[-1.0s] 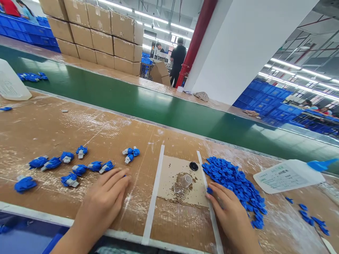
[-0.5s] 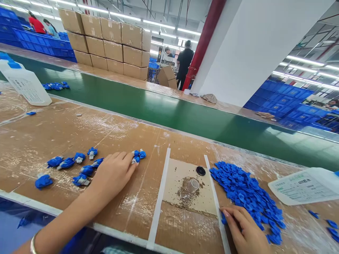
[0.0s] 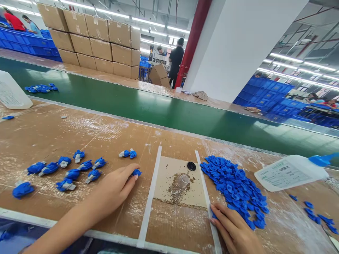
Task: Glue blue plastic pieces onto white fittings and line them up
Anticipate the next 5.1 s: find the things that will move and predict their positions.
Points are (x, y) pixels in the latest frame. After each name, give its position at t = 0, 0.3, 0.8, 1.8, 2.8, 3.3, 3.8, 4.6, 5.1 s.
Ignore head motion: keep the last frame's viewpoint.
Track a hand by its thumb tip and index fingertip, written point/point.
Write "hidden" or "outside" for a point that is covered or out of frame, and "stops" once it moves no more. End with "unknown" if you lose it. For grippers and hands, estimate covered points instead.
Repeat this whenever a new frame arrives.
blue and white fitting: (136, 173) (137, 181) (135, 179) (170, 213) hidden hidden (101, 165) stops
blue and white fitting: (124, 154) (124, 154) (124, 154) (124, 154) (124, 154) (124, 156) (136, 191) (134, 191) (168, 211)
small blue plastic piece: (214, 216) (212, 216) (185, 180) (177, 210) hidden hidden hidden hidden hidden
small blue plastic piece: hidden hidden hidden hidden (229, 218) hidden hidden (189, 183) (187, 206)
left hand: (136, 175)/(140, 170) (135, 182)/(141, 178) (136, 186)/(142, 183) (172, 214)/(167, 192) (115, 165)/(118, 160) (125, 158)/(126, 161) (128, 196)/(140, 187) (135, 197)/(140, 185) (168, 206)/(168, 192)
right hand: (216, 223)/(210, 207) (217, 224)/(209, 211) (187, 185)/(184, 169) (182, 218)/(184, 199) (231, 216)/(227, 213) unknown

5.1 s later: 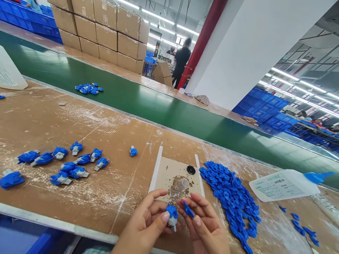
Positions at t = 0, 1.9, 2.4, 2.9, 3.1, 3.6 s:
blue and white fitting: (172, 216) hidden hidden (102, 170) stops
blue and white fitting: (133, 151) hidden hidden (156, 206) (158, 202) (158, 206)
small blue plastic piece: hidden hidden hidden (196, 194) (186, 183) (187, 201)
left hand: (170, 210)/(169, 194) (129, 169)/(129, 169) unknown

